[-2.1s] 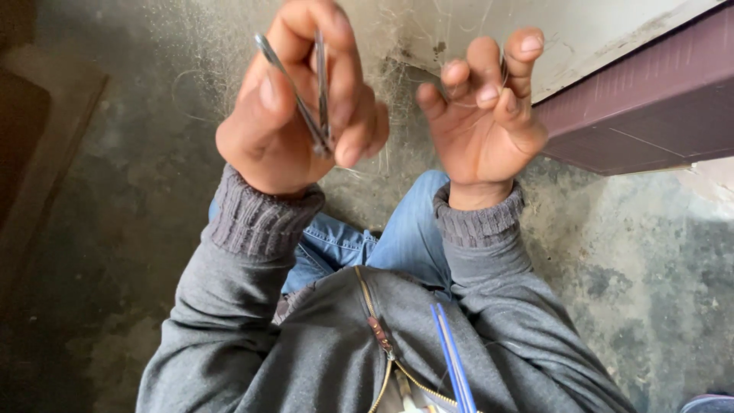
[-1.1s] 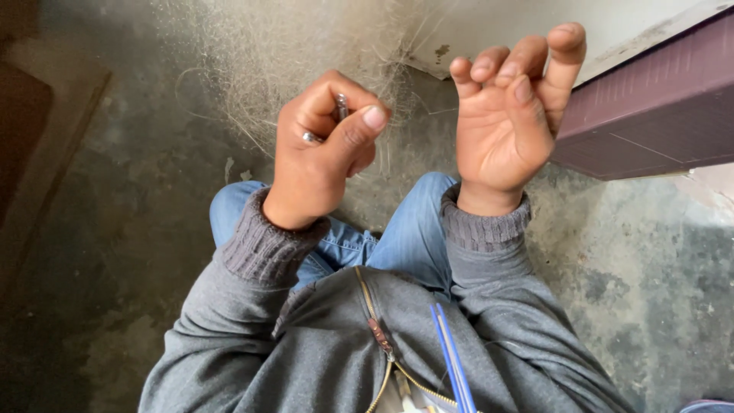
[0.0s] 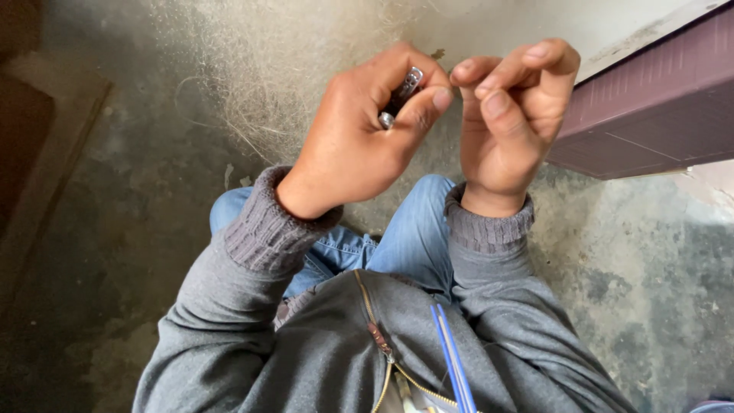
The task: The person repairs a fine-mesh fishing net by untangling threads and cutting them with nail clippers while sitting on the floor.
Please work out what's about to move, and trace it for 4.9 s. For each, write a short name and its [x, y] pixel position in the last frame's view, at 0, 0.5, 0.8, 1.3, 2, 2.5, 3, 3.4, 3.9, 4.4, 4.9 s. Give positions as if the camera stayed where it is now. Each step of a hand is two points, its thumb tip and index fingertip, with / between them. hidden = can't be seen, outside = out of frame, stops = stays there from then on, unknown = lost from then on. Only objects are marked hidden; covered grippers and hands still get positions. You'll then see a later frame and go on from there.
metal nail clippers: [401, 96] [424, 89] [415, 86] [422, 97] hidden hidden hidden hidden hidden hidden hidden
blue plastic netting needle: [454, 360] [454, 360] [454, 360] [454, 360] [454, 360] [454, 360] [634, 169] [412, 47] [402, 74] [295, 75] [229, 76]
translucent fine-mesh fishing net: [292, 69] [296, 66] [299, 65] [304, 53] [306, 61] [308, 67] [309, 63] [295, 44] [293, 47] [305, 38] [307, 46]
left hand: [443, 90]/[439, 103] [473, 83]/[465, 93] [458, 79]/[449, 91] [462, 87]/[458, 95] [298, 295]/[288, 267] [353, 328]/[356, 306] [569, 163]/[581, 169] [428, 56]/[422, 63] [420, 77]/[415, 79] [303, 66]/[321, 66] [234, 78]/[259, 81]
right hand: [490, 93]/[531, 61] [478, 101]/[515, 73] [506, 86]/[532, 66] [505, 92]/[533, 52] [518, 54]/[536, 55] [527, 50]/[541, 52] [465, 60]/[481, 63] [448, 82]/[465, 83] [447, 66]/[471, 74] [451, 66]/[482, 84] [454, 64]/[483, 82]

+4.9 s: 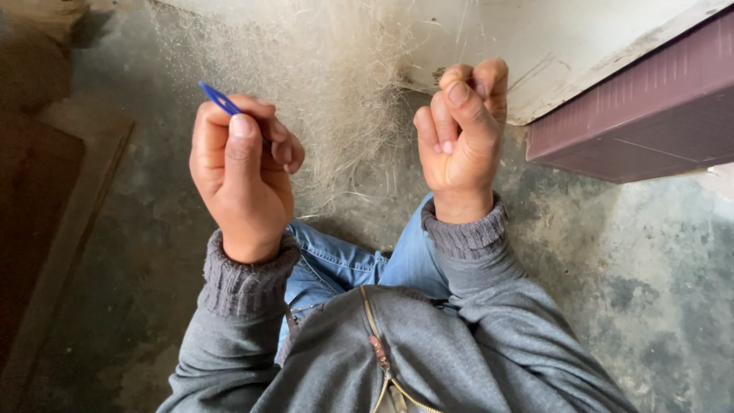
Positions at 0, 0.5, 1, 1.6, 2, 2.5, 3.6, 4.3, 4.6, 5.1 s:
blue plastic netting needle: [239, 115] [235, 114] [235, 116] [392, 91] [494, 111] [417, 179] [417, 149] [120, 316] [236, 191] [331, 230]
translucent fine-mesh fishing net: [310, 80] [305, 84] [306, 85] [302, 72] [291, 94] [300, 107] [286, 103] [296, 103] stops
left hand: [242, 119]/[265, 119] [235, 113]/[259, 114] [234, 116]/[261, 114] [399, 90]/[400, 79] [492, 106]/[500, 108] [418, 184]/[425, 172] [411, 152]/[431, 121] [170, 304]/[182, 263] [243, 193]/[258, 177] [318, 221]/[353, 206]
right hand: [450, 88]/[480, 102] [460, 85]/[486, 99] [463, 83]/[493, 98] [439, 105]/[476, 113] [429, 99]/[466, 110] [451, 96]/[480, 105] [448, 106]/[472, 107] stops

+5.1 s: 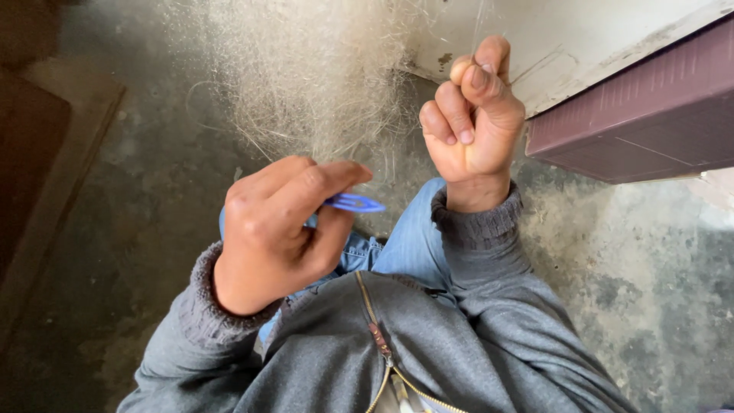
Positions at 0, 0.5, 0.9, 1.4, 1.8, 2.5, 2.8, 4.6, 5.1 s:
blue plastic netting needle: [338, 202] [335, 164] [393, 56] [482, 131] [407, 147] [374, 39] [361, 15] hidden [235, 212]
translucent fine-mesh fishing net: [310, 71] [312, 69] [292, 61] [303, 57] [304, 71] [308, 67] [359, 85] [310, 79] [306, 81]
left hand: [326, 191]/[365, 175] [343, 174]/[343, 139] [382, 46]/[396, 47] [492, 132]/[497, 134] [406, 146]/[413, 147] outside/[386, 33] outside/[372, 24] outside [220, 188]/[259, 172]
right hand: [468, 75]/[488, 82] [463, 74]/[488, 80] [447, 81]/[488, 92] [454, 79]/[489, 89] [454, 77]/[492, 87] [459, 73]/[491, 89] [458, 70]/[491, 85] [457, 82]/[494, 89] [458, 85]/[497, 86]

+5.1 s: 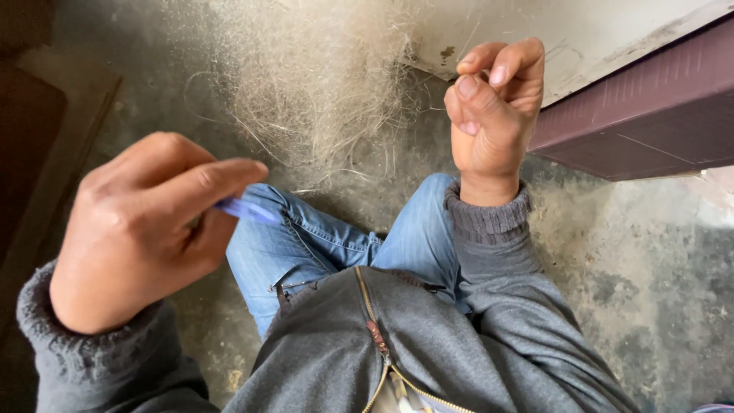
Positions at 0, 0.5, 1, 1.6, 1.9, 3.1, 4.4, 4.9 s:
blue plastic netting needle: [235, 208] [430, 225] [450, 91] [226, 126] [282, 109] [432, 57] outside [380, 46]
translucent fine-mesh fishing net: [307, 75] [310, 72] [303, 58] [313, 52] [319, 65] [324, 45] [306, 44] [305, 54]
left hand: [220, 183]/[260, 168] [427, 235]/[440, 193] [427, 82]/[452, 74] [256, 137]/[274, 109] [297, 131]/[295, 125] [462, 83]/[453, 97] outside/[440, 44] [430, 48]/[424, 61]
right hand: [462, 81]/[501, 82] [505, 127]/[518, 91] [568, 122]/[505, 110] [521, 86]/[497, 83] [528, 84]/[506, 79] [541, 105]/[523, 96] [549, 113]/[514, 108] [576, 114]/[535, 104]

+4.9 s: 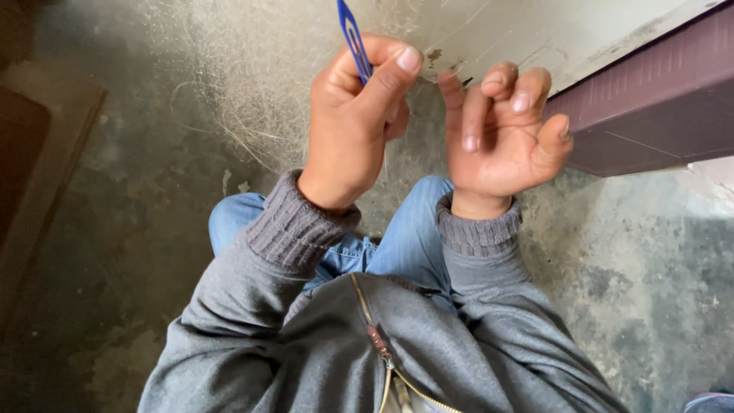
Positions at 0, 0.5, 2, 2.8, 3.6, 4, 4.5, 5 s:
blue plastic netting needle: [361, 60] [353, 69] [404, 94] hidden [403, 94] [339, 194] [448, 268] [469, 258]
translucent fine-mesh fishing net: [287, 69] [277, 70] [300, 69] [287, 64] [287, 68] [307, 66] [322, 76] [322, 79]
left hand: [411, 60]/[405, 73] [399, 58]/[403, 73] [435, 92]/[433, 112] outside/[435, 52] [446, 108]/[437, 117] [383, 200]/[390, 189] [453, 267]/[457, 243] [484, 251]/[478, 233]
right hand: [558, 121]/[518, 111] [577, 115]/[526, 120] [651, 107]/[603, 104] [631, 127]/[586, 111] [660, 125]/[595, 139] [654, 130]/[601, 124] [588, 129]/[595, 106] [511, 108]/[558, 81]

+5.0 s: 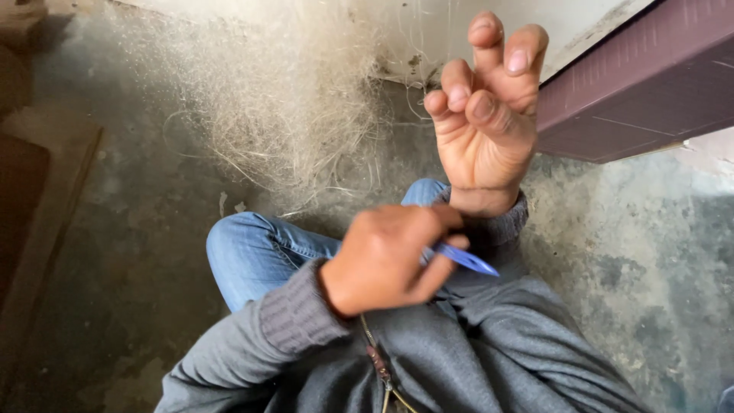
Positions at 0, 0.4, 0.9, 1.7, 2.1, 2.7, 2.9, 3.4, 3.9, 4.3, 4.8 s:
blue plastic netting needle: [450, 254] [347, 89] [356, 129] [356, 134] [390, 274] [433, 289] [446, 256] [362, 77] [375, 85] [414, 93] [546, 297]
translucent fine-mesh fishing net: [287, 92] [280, 79] [271, 87] [268, 85] [277, 83] [271, 84] [269, 86] [241, 70] [242, 69] [249, 83] [270, 96]
left hand: [463, 245]/[457, 228] [393, 103]/[394, 111] [387, 142]/[392, 145] [389, 141]/[388, 148] [400, 281]/[406, 262] [431, 297]/[442, 280] [429, 256]/[443, 247] [339, 83]/[367, 55] [347, 88]/[354, 88] [390, 94]/[404, 70] [568, 327]/[583, 310]
right hand: [472, 101]/[516, 69] [514, 95]/[553, 72] [542, 91]/[544, 69] [582, 122]/[547, 115] [576, 120]/[558, 110] [494, 118]/[516, 96] [480, 123]/[525, 100] [487, 142]/[546, 105] [473, 133]/[537, 108] [464, 137]/[527, 105] [464, 115]/[513, 103]

